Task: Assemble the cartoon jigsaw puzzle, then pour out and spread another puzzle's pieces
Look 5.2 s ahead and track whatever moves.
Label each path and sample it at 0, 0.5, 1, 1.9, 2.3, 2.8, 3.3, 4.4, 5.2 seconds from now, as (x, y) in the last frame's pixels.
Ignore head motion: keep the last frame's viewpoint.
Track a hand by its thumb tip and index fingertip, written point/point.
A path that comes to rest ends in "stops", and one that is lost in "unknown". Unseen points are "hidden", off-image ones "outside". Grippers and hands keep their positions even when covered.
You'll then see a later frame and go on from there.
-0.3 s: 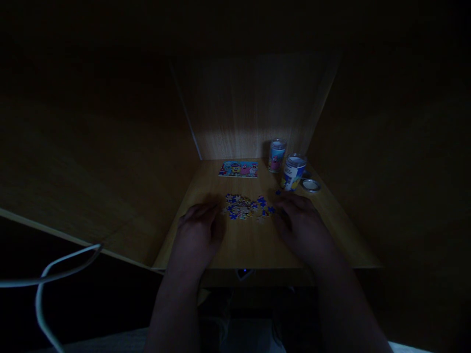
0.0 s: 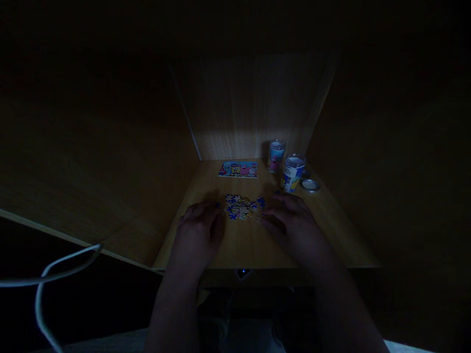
left hand: (220, 218)/(225, 211) (221, 218)/(222, 215) (216, 217)/(219, 220) (194, 220)/(199, 213) (202, 214)/(200, 212) (205, 214)/(200, 210) (208, 214)/(205, 210) (208, 215)/(207, 211) (221, 216)/(224, 210)
right hand: (267, 221)/(264, 216) (270, 217)/(269, 213) (272, 218)/(270, 216) (276, 213)/(274, 215) (283, 209)/(281, 209) (286, 208)/(282, 206) (279, 210)/(277, 211) (274, 213)/(272, 201) (267, 220)/(262, 215)

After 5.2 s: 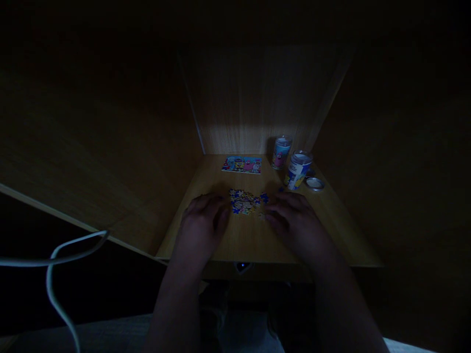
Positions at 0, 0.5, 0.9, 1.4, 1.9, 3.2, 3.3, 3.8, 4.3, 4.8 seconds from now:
yellow jigsaw piece: hidden hidden hidden (239, 200) (253, 220) hidden hidden hidden (310, 209) (310, 209)
left hand: (224, 210)/(227, 204) (243, 210)/(249, 202) (244, 212)/(251, 206) (238, 206)/(239, 207) (252, 225)/(254, 225) (202, 206)/(192, 213) (200, 206)/(189, 211) (241, 214)/(242, 206) (240, 216)/(243, 210) (225, 203)/(228, 203)
right hand: (270, 215)/(265, 210) (265, 219)/(265, 218) (268, 214)/(267, 216) (270, 215)/(266, 210) (261, 223)/(256, 219) (304, 203)/(304, 201) (292, 205)/(289, 200) (283, 210)/(277, 204) (262, 221)/(253, 214) (256, 227)/(254, 207)

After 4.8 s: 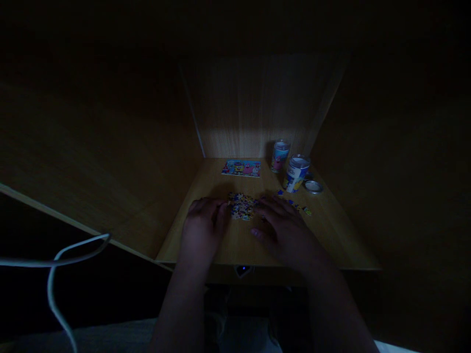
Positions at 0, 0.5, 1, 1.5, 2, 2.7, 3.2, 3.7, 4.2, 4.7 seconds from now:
left hand: (225, 206)/(227, 207) (220, 213)/(225, 206) (229, 212)/(231, 205) (235, 217)/(237, 216) (230, 216)/(231, 221) (236, 217)/(236, 214) (236, 217)/(239, 217) (207, 202)/(208, 202) (193, 211)/(195, 209) (208, 210)/(210, 208)
right hand: (255, 230)/(253, 210) (253, 232)/(252, 210) (256, 224)/(256, 202) (264, 216)/(265, 201) (260, 223)/(254, 214) (273, 211)/(270, 214) (274, 211)/(269, 211) (258, 223)/(251, 218) stops

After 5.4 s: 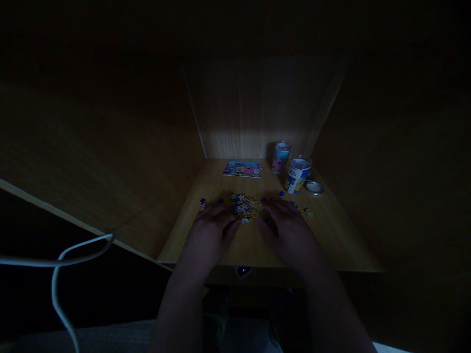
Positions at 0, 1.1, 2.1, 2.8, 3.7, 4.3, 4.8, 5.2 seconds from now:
left hand: (237, 222)/(236, 226) (233, 218)/(236, 216) (237, 220)/(241, 223) (237, 220)/(241, 220) (230, 212)/(231, 215) (215, 209)/(205, 202) (229, 212)/(218, 194) (229, 212)/(220, 199)
right hand: (263, 221)/(259, 205) (258, 226)/(252, 213) (255, 232)/(246, 215) (256, 230)/(249, 216) (262, 220)/(259, 206) (274, 209)/(281, 193) (281, 207)/(289, 196) (284, 209)/(292, 198)

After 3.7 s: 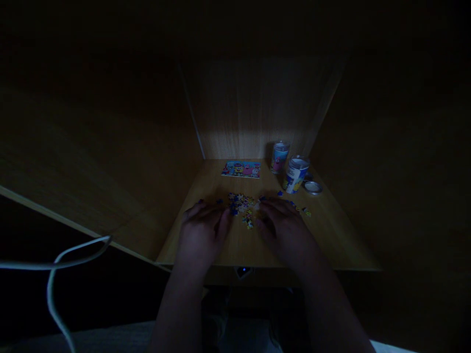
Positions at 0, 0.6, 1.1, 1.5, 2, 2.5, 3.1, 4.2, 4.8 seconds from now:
left hand: (228, 212)/(229, 216) (213, 210)/(204, 203) (227, 213)/(217, 195) (227, 212)/(218, 199) (220, 208)/(208, 205) (211, 208)/(206, 208) (210, 209)/(202, 206) (205, 209)/(195, 210) (208, 209)/(200, 204)
right hand: (260, 220)/(257, 206) (272, 210)/(279, 194) (280, 207)/(287, 196) (282, 209)/(290, 198) (281, 209)/(288, 199) (280, 209)/(288, 199) (254, 225)/(252, 209) (257, 223)/(256, 208) (263, 217)/(262, 203)

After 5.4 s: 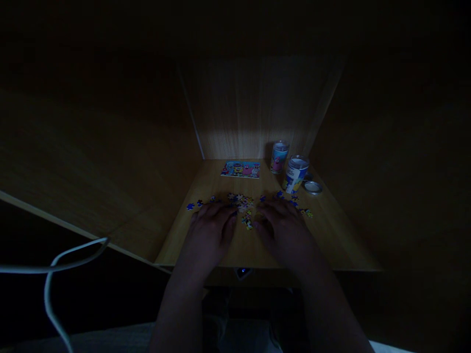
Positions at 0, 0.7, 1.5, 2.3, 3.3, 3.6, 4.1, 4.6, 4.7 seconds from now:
left hand: (233, 218)/(238, 211) (224, 214)/(225, 211) (231, 216)/(231, 203) (232, 217)/(235, 216) (236, 220)/(241, 219) (241, 227)/(238, 238) (240, 225)/(248, 217) (240, 226)/(247, 222) (241, 227)/(246, 227)
right hand: (258, 222)/(256, 210) (259, 222)/(255, 209) (259, 221)/(259, 205) (262, 217)/(264, 198) (262, 218)/(264, 199) (262, 218)/(263, 201) (256, 227)/(246, 212) (254, 228)/(250, 211) (254, 228)/(250, 212)

